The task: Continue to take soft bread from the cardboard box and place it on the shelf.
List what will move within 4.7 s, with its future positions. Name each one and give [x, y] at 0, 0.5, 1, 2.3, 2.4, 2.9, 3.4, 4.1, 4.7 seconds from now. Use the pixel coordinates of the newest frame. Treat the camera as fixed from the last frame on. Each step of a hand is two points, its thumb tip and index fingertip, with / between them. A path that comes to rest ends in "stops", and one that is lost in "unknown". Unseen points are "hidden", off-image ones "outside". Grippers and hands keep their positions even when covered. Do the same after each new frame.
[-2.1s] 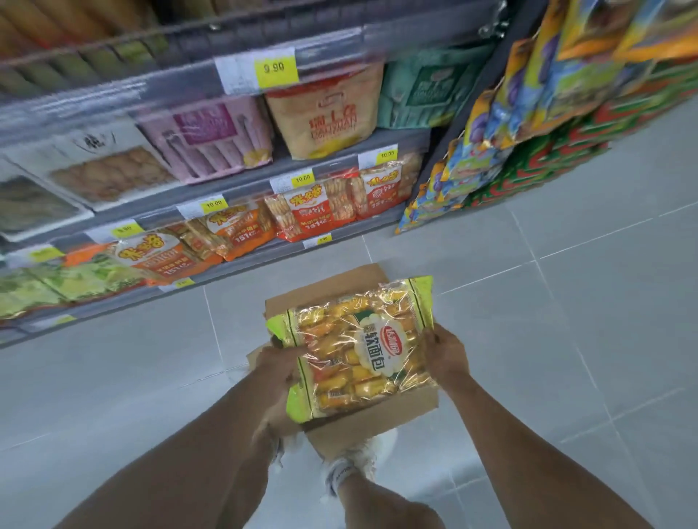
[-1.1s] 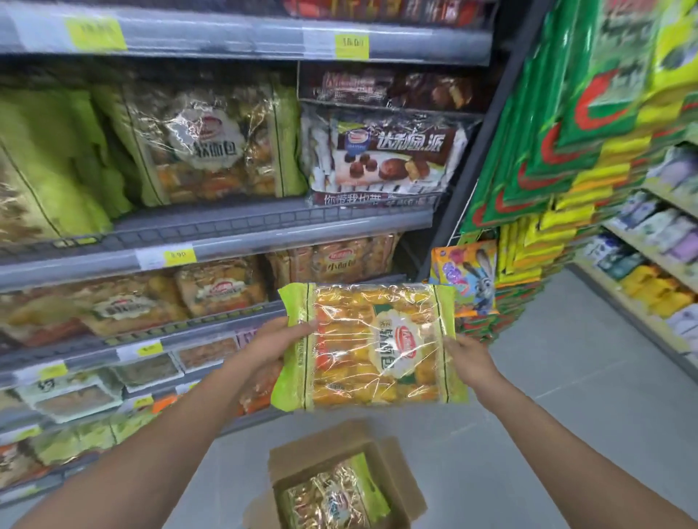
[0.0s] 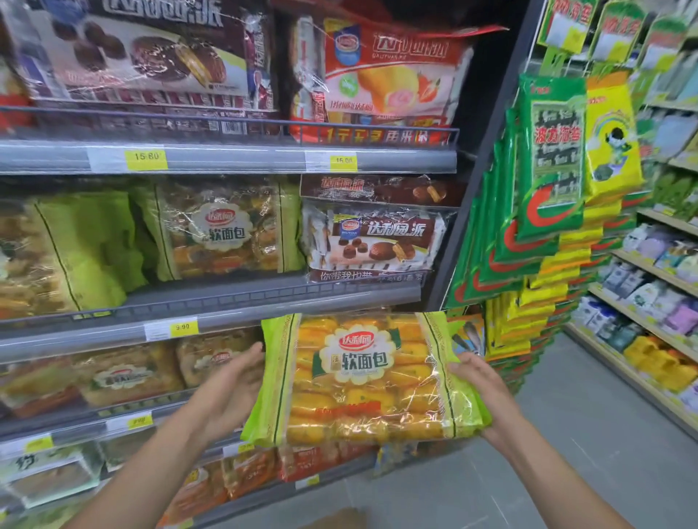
large green-edged soft bread pack: [362, 376] [316, 338] [236, 272] [217, 240] [221, 240] [223, 238] [224, 239] [224, 245] [224, 245]
left hand: [270, 349]/[287, 349] [252, 329]/[233, 301] [163, 271]/[153, 249] [178, 289]/[178, 254] [181, 289]/[178, 243] [187, 281]/[181, 228] [188, 281]/[186, 229] [191, 291]/[187, 247] [274, 430]/[260, 381]
right hand: [444, 371]/[453, 368] [383, 327]/[396, 335] [297, 274]/[310, 258] [251, 283]/[266, 242] [248, 278]/[261, 234] [248, 270]/[259, 220] [248, 271]/[261, 221] [264, 286]/[272, 236] [316, 410]/[328, 359]

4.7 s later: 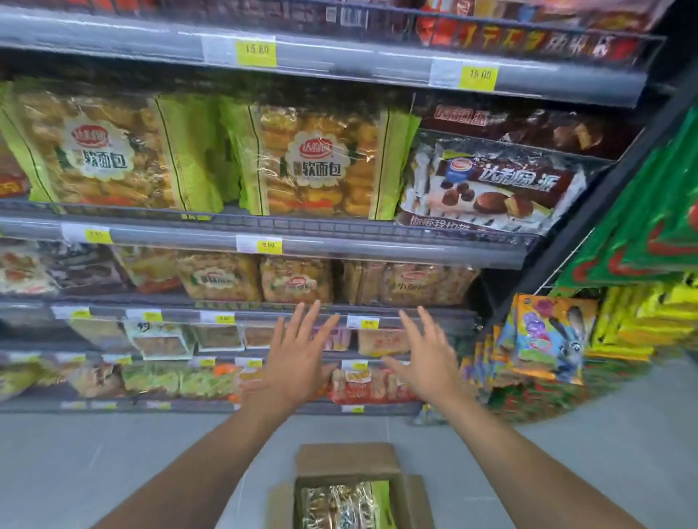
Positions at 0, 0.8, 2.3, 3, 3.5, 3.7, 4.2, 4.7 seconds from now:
large green-edged soft bread pack: [347, 507] [347, 507] [344, 521] [365, 505] [389, 445] [409, 415] [418, 391] [429, 358]
left hand: [339, 360]/[333, 312] [326, 490]/[314, 451] [317, 515]/[315, 519] [318, 481]/[320, 486] [327, 404]/[319, 394] [332, 375]/[326, 364] [328, 354]/[338, 335] [308, 360]/[336, 345]
right hand: [383, 354]/[403, 307] [391, 506]/[413, 481] [388, 517]/[386, 522] [426, 513]/[418, 510] [476, 470]/[468, 480] [507, 440]/[501, 431] [602, 408]/[555, 377] [558, 361]/[569, 377]

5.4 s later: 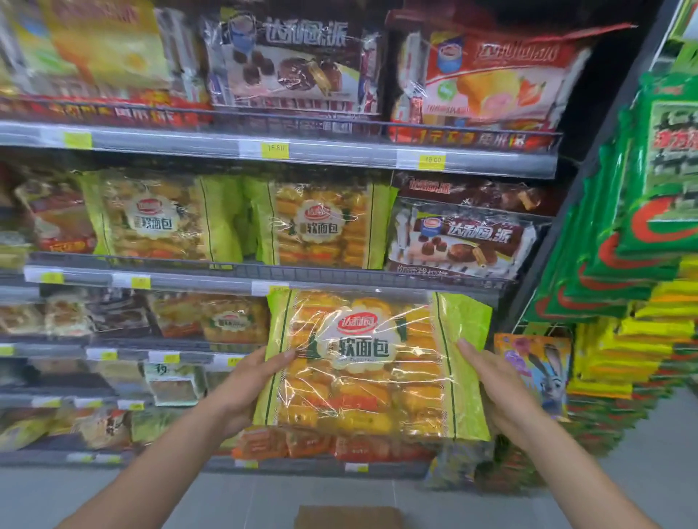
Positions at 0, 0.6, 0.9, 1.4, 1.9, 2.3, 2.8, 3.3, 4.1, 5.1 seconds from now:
large green-edged soft bread pack: [369, 364] [312, 262] [313, 225] [311, 221] [315, 223] [316, 223] [315, 228] [310, 223] [309, 222] [313, 228]
left hand: [290, 347]/[284, 341] [257, 253]/[240, 241] [263, 216]/[247, 206] [272, 223]/[241, 196] [283, 252]/[271, 207] [284, 248]/[275, 207] [279, 256]/[275, 217] [291, 255]/[281, 204] [297, 242]/[279, 194] [282, 216]/[272, 218]
right hand: [459, 338]/[456, 339] [357, 267]/[396, 252] [351, 229]/[391, 216] [355, 228]/[385, 224] [331, 255]/[351, 237] [332, 251]/[351, 234] [332, 262]/[347, 247] [331, 253]/[348, 206] [331, 235]/[363, 206] [337, 214]/[379, 228]

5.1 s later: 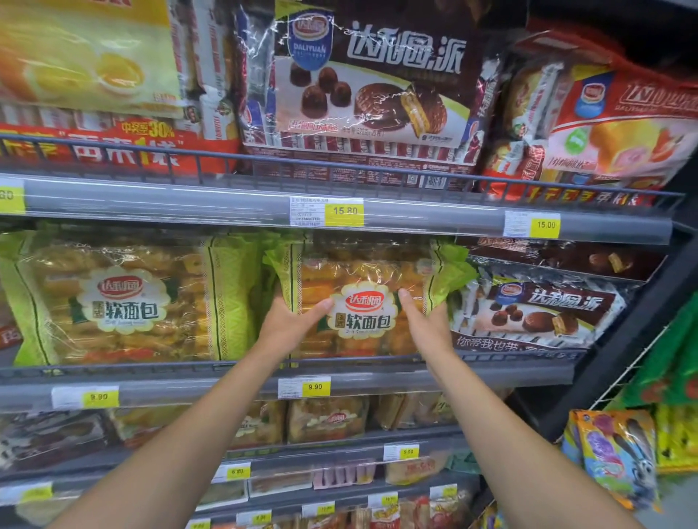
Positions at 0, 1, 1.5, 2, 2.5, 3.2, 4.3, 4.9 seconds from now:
large green-edged soft bread pack: [123, 300] [123, 300] [123, 300] [123, 300] [125, 299] [157, 299] [161, 291] [160, 293]
left hand: [336, 297]/[302, 289] [335, 334]/[323, 279] [235, 406]/[222, 349] [53, 392]/[13, 342] [59, 312]/[18, 291] [95, 312]/[89, 297] [133, 326]/[106, 257] [192, 353]/[171, 285]
right hand: [403, 287]/[443, 296] [378, 328]/[421, 281] [347, 374]/[400, 328] [205, 377]/[259, 332] [189, 306]/[247, 286] [226, 295]/[275, 291] [181, 326]/[211, 267] [252, 351]/[267, 310]

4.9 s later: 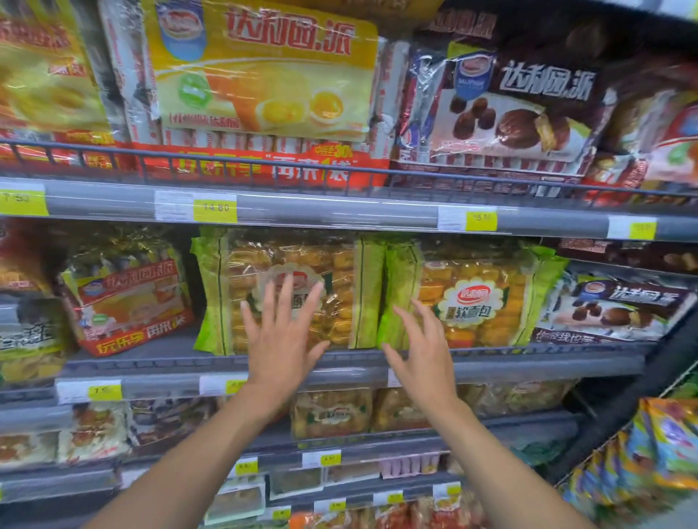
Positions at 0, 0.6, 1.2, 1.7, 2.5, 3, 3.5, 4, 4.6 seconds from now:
left hand: [328, 343]/[315, 283] [442, 340]/[452, 281] [433, 328]/[437, 279] [421, 360]/[427, 309] [316, 477]/[319, 426] [316, 442]/[320, 405] [318, 428]/[316, 395] [323, 427]/[318, 396] [396, 425]/[409, 396]
right hand: [384, 340]/[396, 305] [488, 335]/[518, 282] [479, 330]/[504, 284] [481, 348]/[507, 301] [399, 461]/[389, 438] [357, 431]/[353, 403] [338, 429]/[345, 397] [342, 423]/[346, 395] [396, 426]/[425, 399]

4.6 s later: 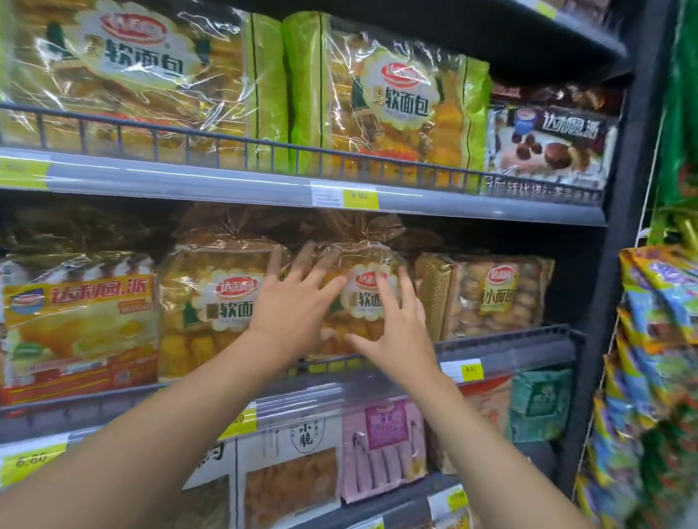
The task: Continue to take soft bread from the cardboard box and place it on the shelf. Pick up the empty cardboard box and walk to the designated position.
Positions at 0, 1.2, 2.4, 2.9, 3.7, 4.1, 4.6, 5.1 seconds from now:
small clear bag of soft bread: [221, 305] [239, 303] [236, 300] [238, 313] [238, 313] [238, 313] hidden hidden
left hand: [345, 327]/[355, 261] [232, 332]/[174, 277] [253, 347]/[247, 273] [237, 334]/[238, 267] [415, 373]/[382, 288] outside outside outside
right hand: [346, 333]/[379, 267] [331, 324]/[391, 262] [316, 336]/[351, 269] [344, 308]/[367, 280] [638, 314]/[579, 276] outside outside outside

